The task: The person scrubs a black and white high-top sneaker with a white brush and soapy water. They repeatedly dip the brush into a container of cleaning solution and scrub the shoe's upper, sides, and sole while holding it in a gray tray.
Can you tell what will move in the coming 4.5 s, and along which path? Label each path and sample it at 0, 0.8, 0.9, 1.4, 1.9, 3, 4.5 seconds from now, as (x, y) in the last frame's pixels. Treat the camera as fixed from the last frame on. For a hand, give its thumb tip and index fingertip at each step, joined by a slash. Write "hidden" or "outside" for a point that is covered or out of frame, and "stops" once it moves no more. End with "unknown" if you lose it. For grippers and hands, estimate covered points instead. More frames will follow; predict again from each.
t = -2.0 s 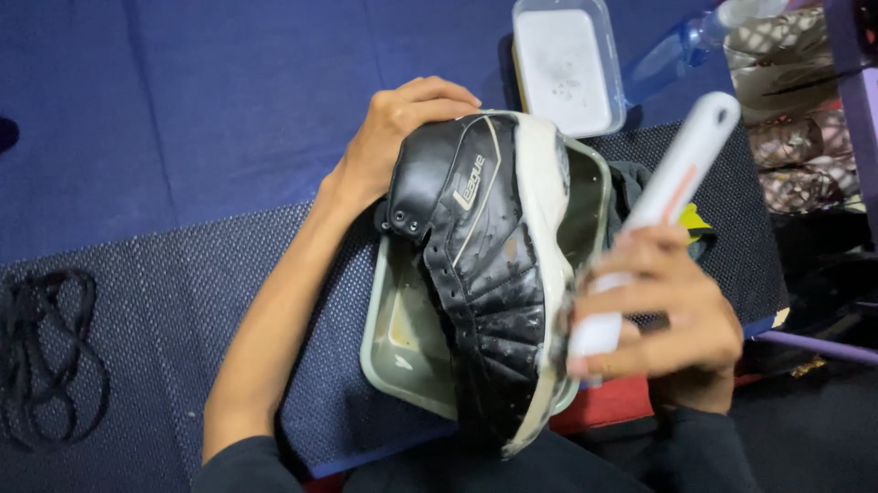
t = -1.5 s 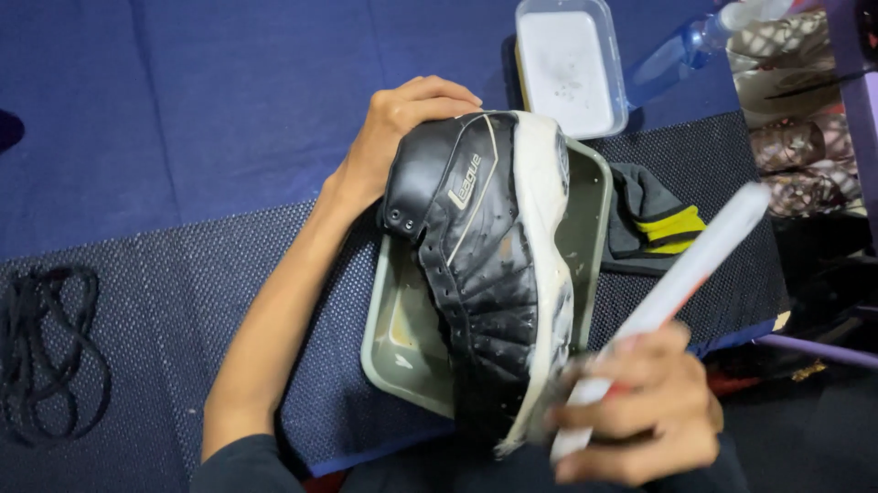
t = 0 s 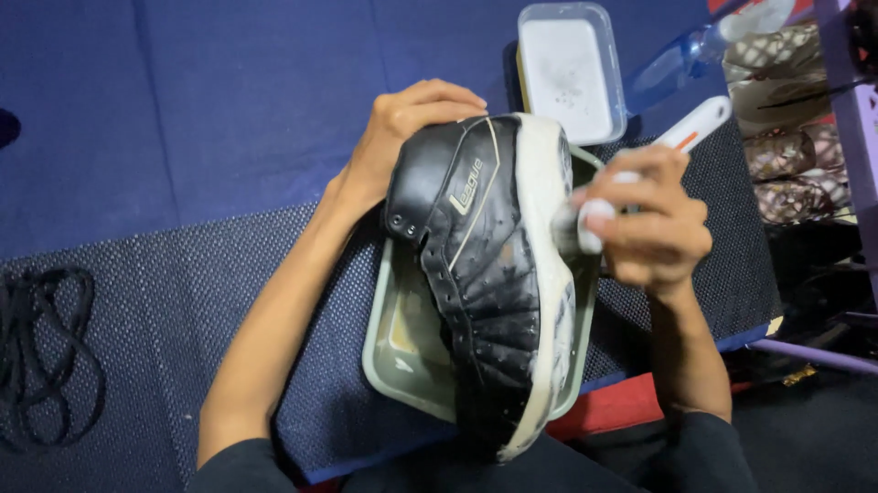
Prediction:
white long-handled scrub brush: (645, 171) (642, 207) (641, 212) (677, 282) (678, 391) (673, 243) (700, 142)
left hand: (469, 129)/(482, 116) (475, 130)/(489, 119) (474, 128)/(488, 119) (475, 127)/(486, 121) (470, 123)/(482, 121) (474, 125)/(484, 121) (475, 110)/(493, 100)
right hand: (623, 269)/(590, 258) (624, 326)/(575, 328) (638, 333)/(576, 327) (599, 394)/(572, 405) (585, 453)/(546, 478) (581, 347)/(572, 364) (686, 165)/(711, 125)

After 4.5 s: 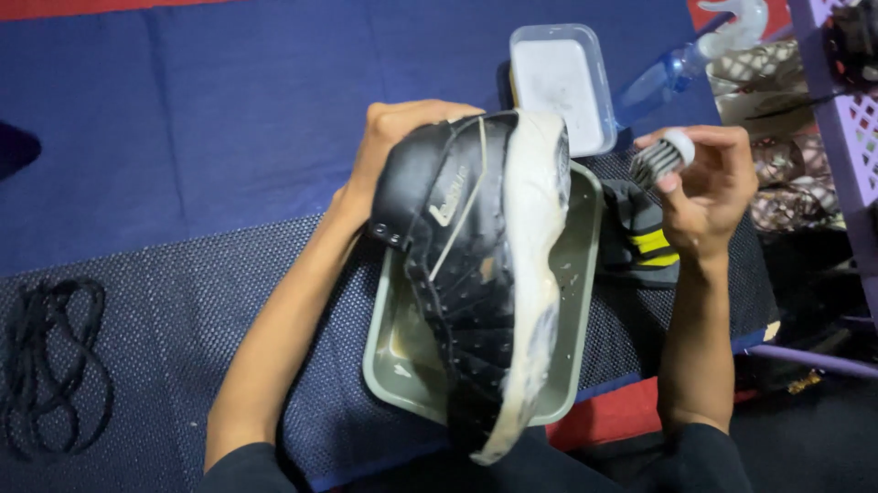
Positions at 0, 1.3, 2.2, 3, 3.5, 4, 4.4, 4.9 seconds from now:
black and white high-top sneaker: (486, 257) (461, 220) (461, 232) stops
white long-handled scrub brush: (675, 153) (581, 116) (582, 121) (588, 122) (583, 124) (588, 120) (581, 117) (590, 109)
left hand: (462, 129)/(479, 119) (463, 123)/(468, 96) (466, 130)/(476, 105) stops
right hand: (662, 176)/(684, 137) (578, 129)/(585, 124) (581, 123)/(586, 126) (577, 115)/(589, 121) (578, 123)/(592, 127) (578, 118)/(589, 119) (579, 124)/(585, 111) (606, 118)/(610, 90)

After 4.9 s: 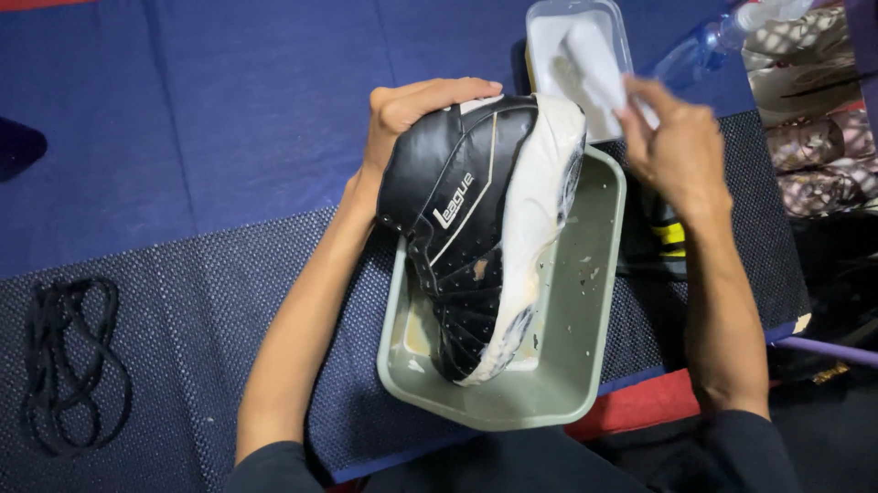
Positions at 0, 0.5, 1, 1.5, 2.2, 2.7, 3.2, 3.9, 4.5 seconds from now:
black and white high-top sneaker: (481, 223) (483, 225) (485, 225) (482, 223) (481, 225) (483, 227) (485, 232) (492, 238) (500, 236)
white long-handled scrub brush: (617, 93) (617, 91) (628, 97) (638, 96) (828, 94) (795, 66) (609, 64) (676, 62) (690, 49)
left hand: (482, 114)/(491, 94) (481, 114)/(491, 93) (482, 115)/(492, 93) (481, 115)/(491, 94) (481, 110)/(490, 90) (486, 115)/(492, 89) (483, 114)/(490, 96) (490, 128)/(497, 101) (492, 129)/(500, 106)
right hand: (635, 104)/(641, 72) (640, 97)/(649, 56) (642, 115)/(645, 72) (647, 121)/(659, 75) (778, 124)/(850, 70) (757, 96)/(764, 53) (602, 61)/(565, 42) (627, 117)/(589, 112) (597, 122)/(572, 118)

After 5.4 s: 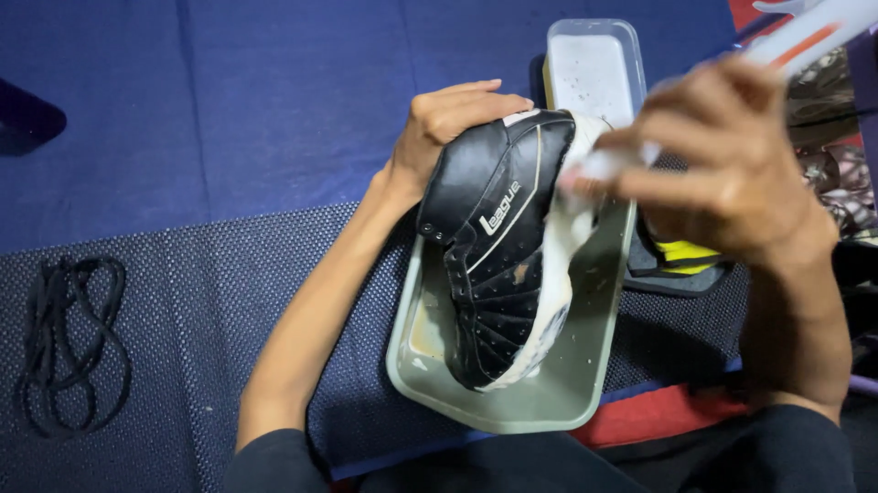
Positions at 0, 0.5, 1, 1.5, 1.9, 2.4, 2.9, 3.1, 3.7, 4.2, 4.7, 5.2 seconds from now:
black and white high-top sneaker: (516, 238) (512, 239) (510, 236) (508, 230) (504, 228) (499, 232) (488, 232) (488, 232) (496, 232) (507, 236) (519, 236) (518, 234)
white long-handled scrub brush: (713, 93) (741, 112) (757, 95) (745, 167) (733, 170) (667, 95) (647, 103) (655, 123) (638, 95) (726, 61) (702, 72) (715, 131)
left hand: (517, 133)/(525, 111) (513, 133)/(522, 110) (511, 128)/(521, 108) (511, 121)/(519, 103) (510, 116)/(518, 101) (500, 125)/(510, 106) (492, 125)/(500, 111) (495, 123)/(502, 107) (496, 120)/(504, 108) (508, 123)/(513, 108) (502, 115)/(516, 116) (509, 110)/(523, 117)
right hand: (575, 191)/(581, 189) (605, 182)/(608, 173) (645, 177)/(619, 179) (594, 245)/(592, 251) (609, 228)/(591, 248) (627, 153)/(624, 117) (605, 114)/(611, 77) (614, 129)/(631, 93) (615, 108)/(626, 87) (627, 107)/(611, 103) (627, 139)/(590, 138) (597, 211)/(581, 208)

